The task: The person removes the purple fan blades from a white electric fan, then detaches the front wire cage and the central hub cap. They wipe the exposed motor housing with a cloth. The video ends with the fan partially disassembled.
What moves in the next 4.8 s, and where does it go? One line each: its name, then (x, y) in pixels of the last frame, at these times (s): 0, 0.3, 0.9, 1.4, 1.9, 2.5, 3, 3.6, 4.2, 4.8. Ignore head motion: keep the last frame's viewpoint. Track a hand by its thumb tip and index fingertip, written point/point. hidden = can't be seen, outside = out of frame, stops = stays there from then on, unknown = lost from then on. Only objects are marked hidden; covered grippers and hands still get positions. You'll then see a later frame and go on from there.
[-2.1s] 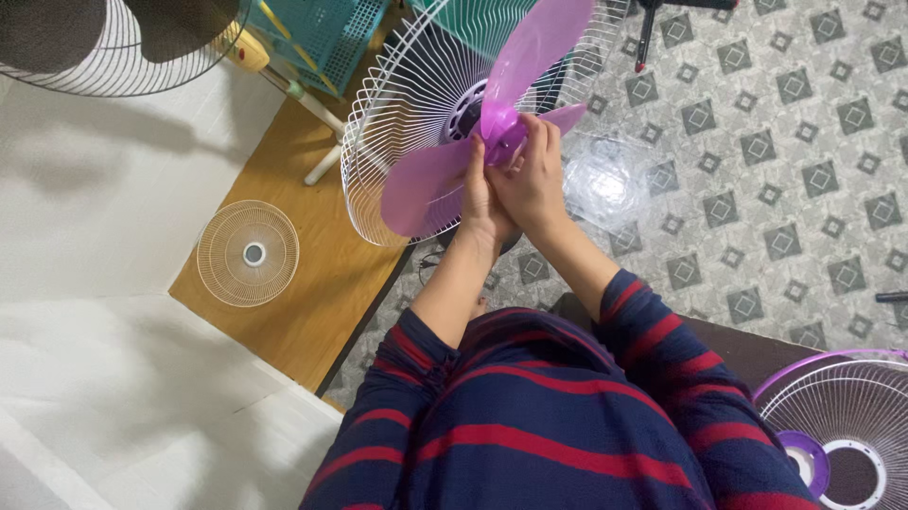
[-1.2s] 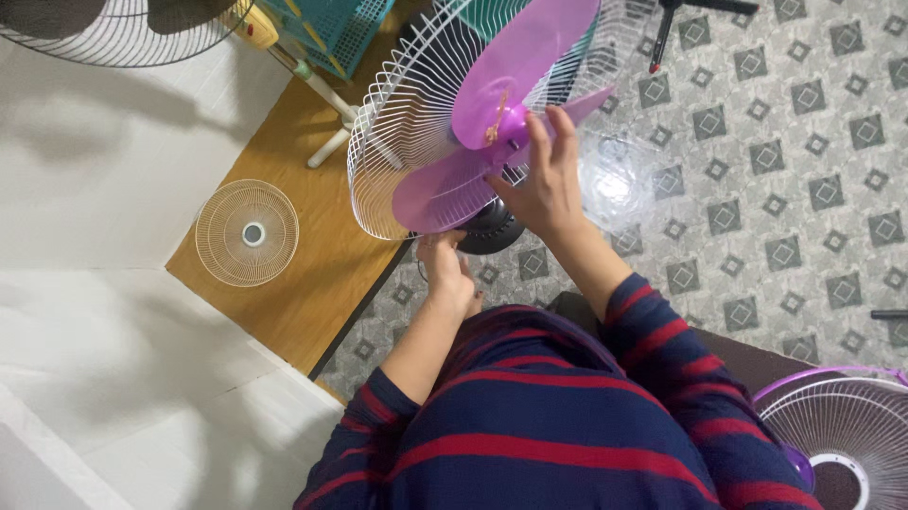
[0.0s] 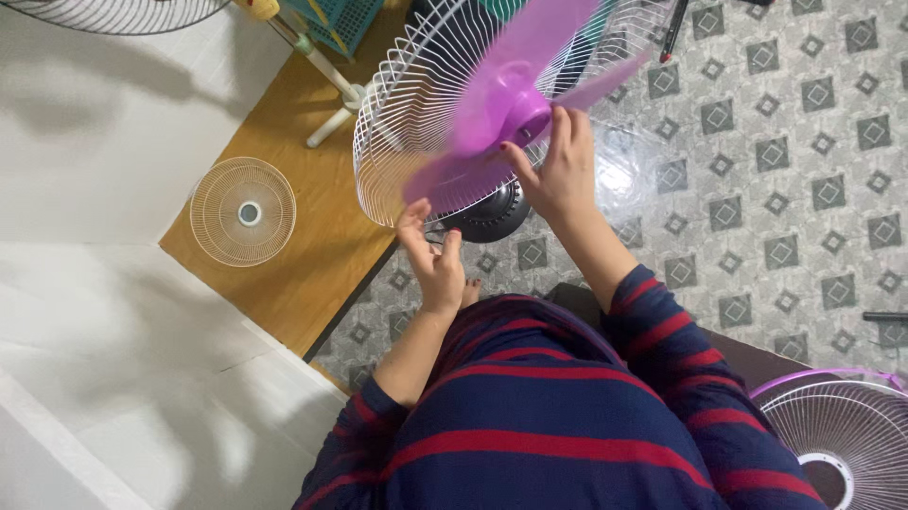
left hand: (457, 232)/(419, 203) (469, 235)/(426, 209) (463, 234)/(412, 213) (466, 233)/(414, 208) (464, 237)/(416, 203) (440, 214)/(428, 203) (482, 137)/(477, 113) (437, 249)/(386, 201) (440, 197)/(434, 180) (431, 188)/(418, 171)
right hand: (509, 152)/(554, 105) (504, 159)/(552, 103) (508, 154)/(547, 92) (504, 157)/(558, 100) (540, 148)/(574, 103) (475, 200)/(464, 176) (504, 159)/(565, 96) (536, 105)/(524, 112) (570, 105)/(534, 131) (538, 147)/(559, 88)

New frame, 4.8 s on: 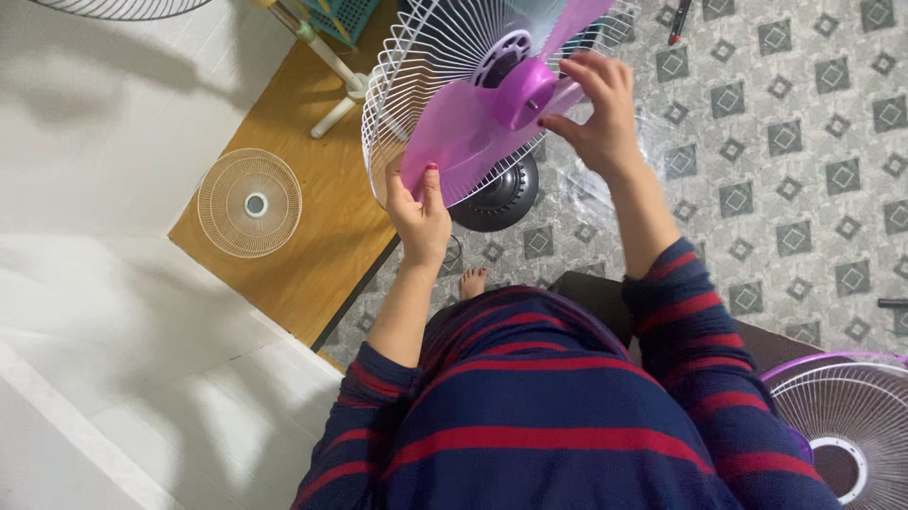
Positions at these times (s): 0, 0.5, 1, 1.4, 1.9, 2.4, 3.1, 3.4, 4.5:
purple three-blade fan propeller: (525, 93) (530, 93) (530, 82) (532, 95) (539, 93) (538, 92) (528, 102) (534, 104) (558, 100)
left hand: (432, 166)/(418, 149) (439, 165)/(425, 146) (418, 199)/(407, 131) (452, 186)/(446, 171) (533, 127)/(502, 100) (526, 115)/(497, 87) (526, 140)/(497, 89) (469, 204)/(402, 189) (494, 149)/(472, 104)
right hand: (539, 127)/(561, 65) (525, 130)/(565, 67) (517, 110)/(557, 76) (568, 76)/(528, 111) (574, 81)/(518, 128) (542, 125)/(590, 78) (491, 128)/(551, 72) (501, 132)/(548, 84) (529, 115)/(568, 87)

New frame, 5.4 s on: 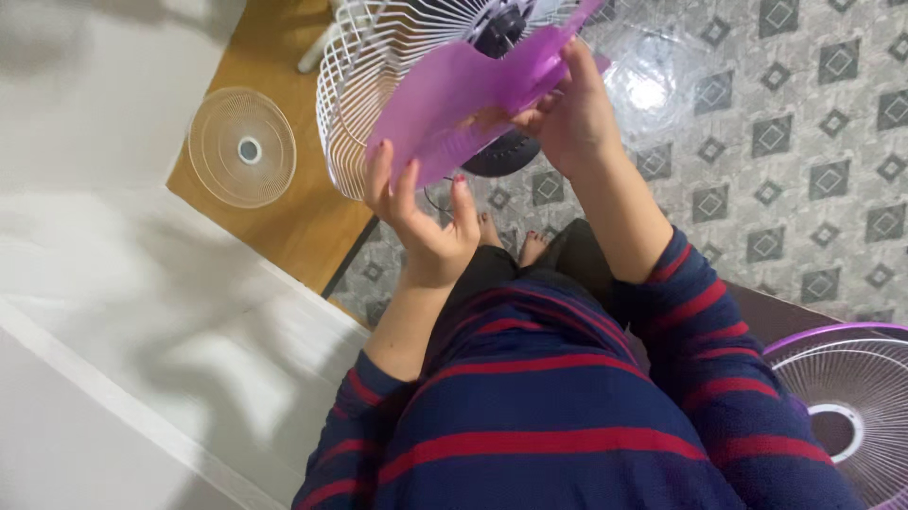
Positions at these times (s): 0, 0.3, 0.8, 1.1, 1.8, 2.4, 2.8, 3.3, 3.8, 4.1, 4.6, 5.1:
purple three-blade fan propeller: (536, 68) (550, 75) (534, 64) (518, 68) (554, 67) (566, 87) (485, 87) (544, 90) (571, 105) (486, 89) (503, 112) (490, 38)
left hand: (460, 178)/(416, 162) (454, 191)/(395, 183) (425, 162)/(420, 146) (419, 149)/(415, 129) (450, 163)/(420, 131) (451, 158)/(441, 148) (399, 164)/(394, 182) (459, 167)/(453, 169) (453, 174)/(449, 168) (407, 175)/(403, 163) (449, 210)/(449, 202) (426, 162)/(422, 156)
right hand: (572, 44)/(527, 64) (597, 48)/(540, 84) (582, 62)/(565, 86) (514, 118)/(553, 54) (519, 81)/(576, 23) (777, 331)/(790, 326) (766, 388)/(803, 391) (763, 403)/(789, 410) (558, 165)/(621, 106) (475, 116)/(502, 57) (488, 154)/(523, 74) (505, 73)/(518, 25)

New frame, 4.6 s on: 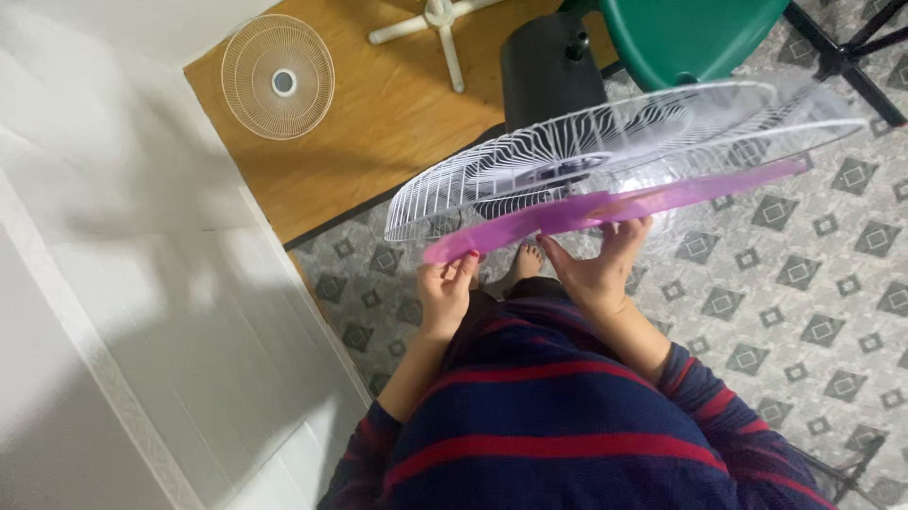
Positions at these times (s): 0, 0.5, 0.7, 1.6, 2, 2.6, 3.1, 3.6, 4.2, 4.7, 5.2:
purple three-blade fan propeller: (570, 214) (597, 153) (598, 112) (576, 79) (565, 90) (565, 78) (594, 100) (558, 113) (560, 84) (558, 96) (584, 105)
left hand: (473, 258)/(475, 251) (482, 211)/(480, 203) (481, 162)/(482, 153) (488, 132)/(489, 130) (511, 122)/(496, 105) (469, 128)/(458, 117) (472, 123)/(465, 108) (669, 76)/(655, 28) (642, 87)/(662, 58) (626, 98)/(632, 45) (578, 152)/(562, 123)
right hand: (541, 240)/(612, 203) (592, 187)/(627, 162) (597, 132)/(630, 105) (589, 104)/(594, 90) (572, 99)/(568, 91) (579, 92)/(568, 82) (632, 135)/(656, 109) (601, 129)/(609, 115) (596, 121)/(595, 106) (603, 120)/(599, 110) (606, 126)/(604, 118)

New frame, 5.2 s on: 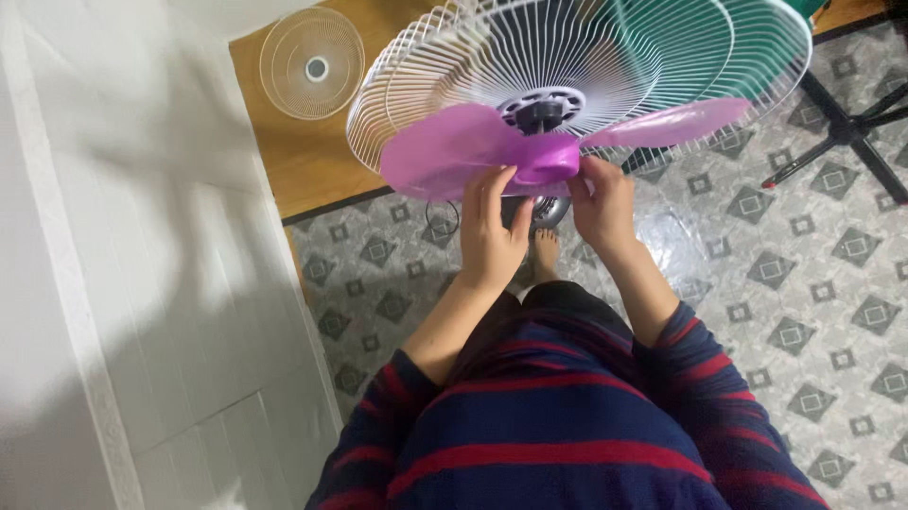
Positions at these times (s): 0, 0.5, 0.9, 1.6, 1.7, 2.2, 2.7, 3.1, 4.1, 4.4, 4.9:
purple three-blade fan propeller: (543, 159) (538, 160) (535, 168) (551, 171) (555, 175) (534, 211) (550, 216) (448, 210) (339, 246) (324, 240) (296, 254)
pedestal fan with white rear cage and black base: (541, 111) (541, 111) (541, 111) (541, 111) (541, 111) (541, 111) (541, 111) (541, 111) (572, 75) (578, 62) (590, 73)
left hand: (529, 202)/(512, 172) (532, 173)/(513, 145) (517, 191)/(491, 166) (445, 194)/(428, 164) (455, 216)/(448, 187) (491, 239)/(485, 215) (498, 255)/(494, 224) (457, 235)/(444, 221) (387, 251)/(395, 242) (371, 245)/(371, 243) (341, 257)/(341, 250)
right hand: (569, 181)/(567, 173) (561, 178)/(559, 170) (562, 181)/(560, 173) (573, 182)/(576, 177) (576, 186)/(578, 179) (559, 219)/(554, 209) (555, 228)/(551, 202) (564, 234)/(548, 207) (569, 95)/(561, 111) (566, 87)/(561, 102) (571, 98)/(565, 113)

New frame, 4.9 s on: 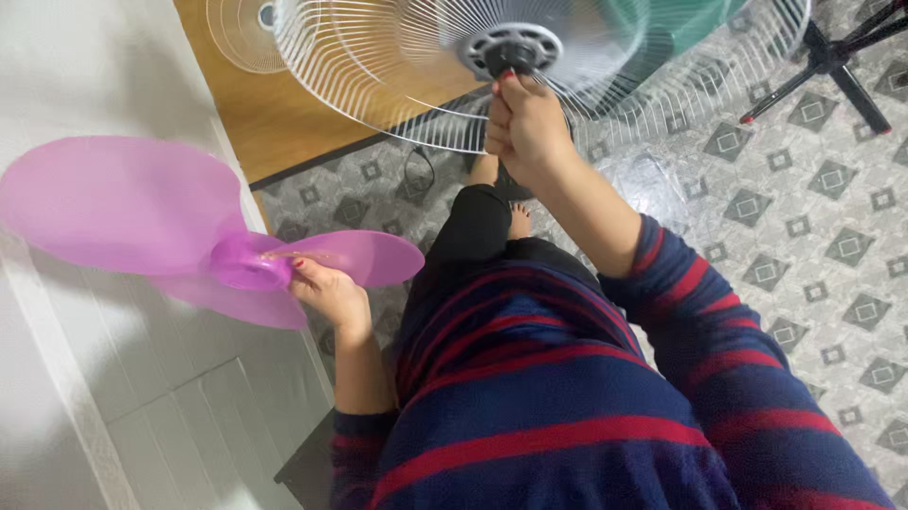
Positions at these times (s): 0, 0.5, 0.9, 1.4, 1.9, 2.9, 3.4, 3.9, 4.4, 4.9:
purple three-blade fan propeller: (251, 262) (239, 238) (249, 216) (238, 209) (285, 152) (507, 92) (649, 133) (777, 207) (779, 126) (810, 198)
pedestal fan with white rear cage and black base: (509, 54) (650, 118) (612, 122) (596, 91) (665, 67) (743, 94) (776, 114) (853, 156) (865, 57) outside
left hand: (294, 262)/(301, 250) (276, 246)/(280, 239) (285, 227)/(300, 219) (273, 222)/(278, 213) (327, 165)/(330, 158) (512, 96)/(525, 89) (637, 125)/(685, 95) (752, 227)/(845, 170) (780, 169)/(812, 150) (824, 204)/(888, 149)
right hand: (506, 76)/(501, 94) (642, 121)/(623, 131) (612, 125)/(594, 135) (609, 100)/(590, 113) (664, 89)/(649, 100) (728, 144)/(704, 145) (742, 151)/(717, 146) (794, 179)/(777, 174) (851, 189)/(820, 167) (785, 249)/(797, 234)

